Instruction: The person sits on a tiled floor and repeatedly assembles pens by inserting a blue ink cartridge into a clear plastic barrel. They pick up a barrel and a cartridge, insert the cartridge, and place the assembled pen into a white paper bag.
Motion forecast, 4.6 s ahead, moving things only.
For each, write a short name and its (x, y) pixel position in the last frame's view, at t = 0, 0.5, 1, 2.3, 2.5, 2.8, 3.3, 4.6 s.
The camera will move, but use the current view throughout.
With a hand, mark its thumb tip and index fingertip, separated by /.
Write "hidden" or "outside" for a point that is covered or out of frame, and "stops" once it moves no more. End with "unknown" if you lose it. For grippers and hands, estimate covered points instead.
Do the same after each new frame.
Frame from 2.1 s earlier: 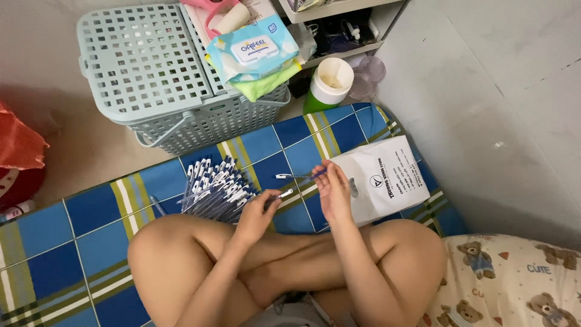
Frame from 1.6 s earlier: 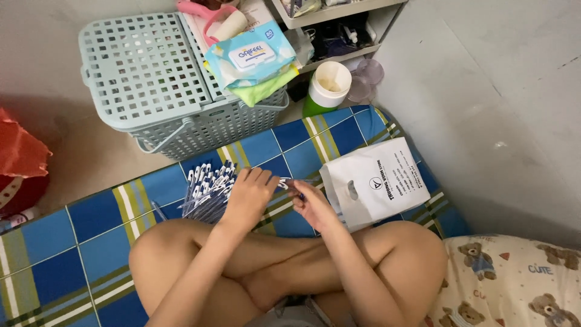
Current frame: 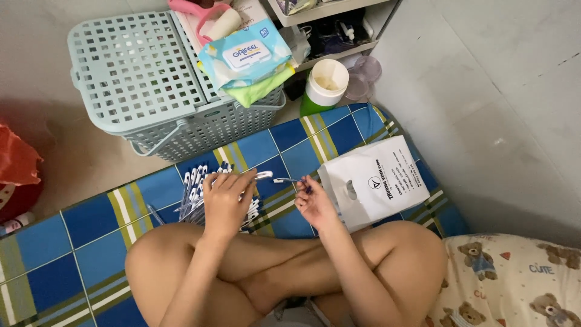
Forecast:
clear pen barrel with white clip: (258, 177) (251, 184) (256, 195) (271, 202) (271, 201) (271, 203) (269, 204) hidden
clear pen barrel with white clip: (287, 180) (287, 180) (287, 180) (287, 180) (287, 180) (287, 180) (287, 180) (268, 200)
blue ink cartridge: (302, 185) (298, 190) (299, 182) (286, 191) (285, 191) (286, 195) hidden hidden
left hand: (251, 181)/(255, 174) (249, 187)/(258, 183) (261, 200)/(262, 191) (272, 208)/(275, 199) (269, 205)/(272, 199) (268, 205)/(274, 202) (264, 210)/(267, 204) (269, 201)/(276, 197)
right hand: (306, 176)/(303, 180) (296, 182)/(293, 186) (315, 172)/(309, 176) (288, 183)/(286, 181) (291, 186)/(282, 179) (292, 192)/(289, 190) (281, 184)/(286, 195) (292, 178)/(284, 176)

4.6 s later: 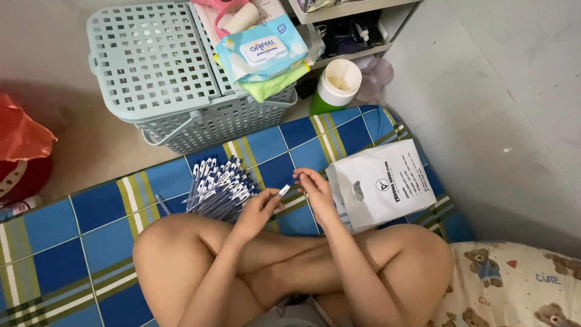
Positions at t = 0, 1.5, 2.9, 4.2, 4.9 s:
clear pen barrel with white clip: (278, 195) (274, 173) (257, 186) (274, 197) (276, 200)
left hand: (278, 197)/(284, 194) (265, 172)/(272, 170) (259, 191)/(261, 181) (276, 204)/(278, 194) (278, 209)/(280, 199)
right hand: (302, 176)/(294, 173) (295, 179)/(294, 178) (308, 179)/(306, 178) (304, 174)/(296, 174) (288, 183)/(295, 203)

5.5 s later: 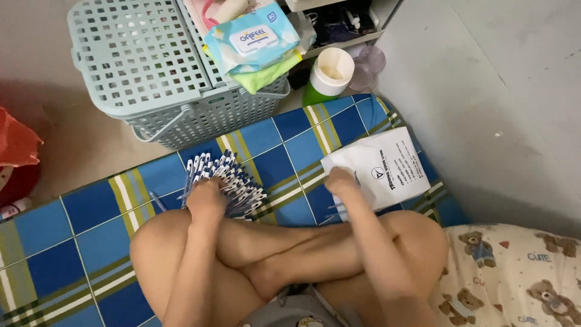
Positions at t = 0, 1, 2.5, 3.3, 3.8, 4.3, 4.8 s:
clear pen barrel with white clip: hidden (284, 197) (274, 189) (263, 179) (259, 197) stops
blue ink cartridge: hidden hidden (311, 181) (298, 179) (301, 184) (301, 186) (294, 187)
left hand: (221, 193)/(225, 189) (280, 197)/(286, 198) (276, 193)/(278, 185) (259, 183)/(262, 178) (266, 198)/(263, 188) (264, 198)/(260, 187) (266, 201)/(266, 190)
right hand: (329, 180)/(334, 185) (274, 217)/(281, 215) (318, 168)/(314, 169) (309, 173)/(303, 180) (307, 176)/(303, 183) (303, 177)/(299, 185) (303, 179)/(300, 188)

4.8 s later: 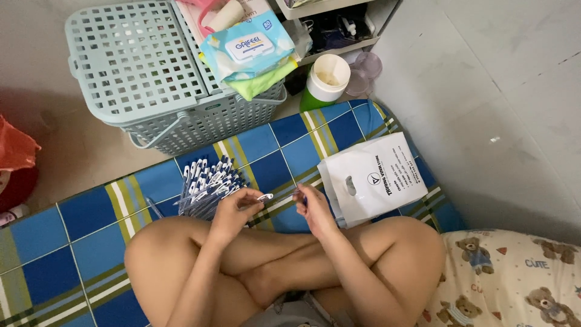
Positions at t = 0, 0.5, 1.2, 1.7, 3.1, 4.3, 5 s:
clear pen barrel with white clip: (258, 199) (260, 201) (273, 206) (272, 207) hidden hidden hidden
clear pen barrel with white clip: hidden hidden hidden hidden (270, 207) (274, 199) (273, 181)
blue ink cartridge: hidden hidden hidden hidden hidden (312, 181) (295, 187)
left hand: (264, 207)/(263, 196) (265, 210)/(266, 199) (275, 216)/(275, 205) (273, 215)/(275, 205) (275, 197)/(278, 207) (274, 205)/(275, 199) (265, 179)/(270, 180)
right hand: (300, 185)/(298, 194) (303, 181)/(298, 189) (297, 185)/(291, 184) (291, 188)/(288, 202) (269, 224)/(265, 223) (320, 171)/(316, 171) (300, 179)/(292, 182)

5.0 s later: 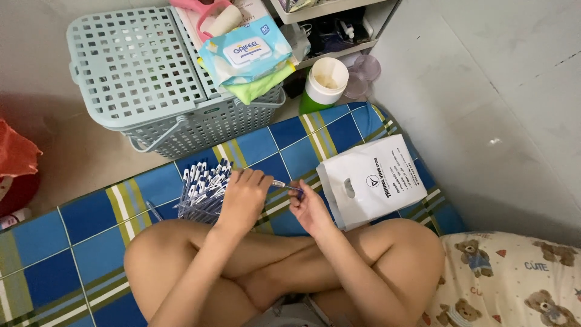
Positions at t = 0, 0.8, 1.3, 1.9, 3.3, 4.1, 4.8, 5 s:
clear pen barrel with white clip: (272, 183) (258, 187) (257, 198) (263, 199) (269, 199) (272, 207) hidden hidden
left hand: (265, 181)/(269, 182) (254, 192)/(259, 187) (256, 193)/(265, 189) (264, 205)/(265, 195) (269, 207)/(270, 197) (273, 213)/(273, 205) (214, 199)/(212, 198) (225, 200)/(223, 197)
right hand: (300, 180)/(291, 184) (311, 178)/(306, 188) (304, 180)/(303, 189) (323, 171)/(313, 184) (305, 178)/(298, 177) (280, 193)/(288, 215) (339, 189)/(341, 175) (352, 202)/(348, 198)

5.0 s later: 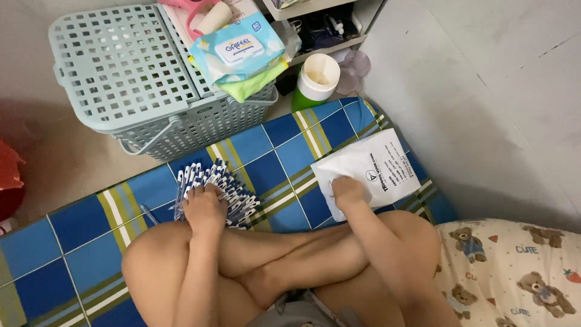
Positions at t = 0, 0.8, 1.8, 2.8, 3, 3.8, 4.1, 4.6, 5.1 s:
clear pen barrel with white clip: hidden (265, 200) (274, 200) (255, 182) (253, 188) (253, 189) (258, 194) (264, 198) (266, 199)
blue ink cartridge: hidden hidden (307, 183) (289, 184) (291, 185) (289, 188) (290, 189) (296, 190) (296, 190)
left hand: (218, 199)/(217, 197) (268, 200)/(269, 188) (270, 207)/(276, 198) (247, 187)/(255, 181) (252, 194)/(254, 183) (252, 196)/(255, 184) (255, 198)/(260, 189) (261, 203)/(266, 195) (267, 204)/(271, 194)
right hand: (345, 195)/(341, 192) (264, 217)/(261, 214) (315, 176)/(314, 176) (297, 184)/(297, 181) (296, 185)/(296, 180) (298, 189)/(296, 183) (304, 184)/(301, 179) (282, 189)/(291, 170) (301, 176)/(291, 171)

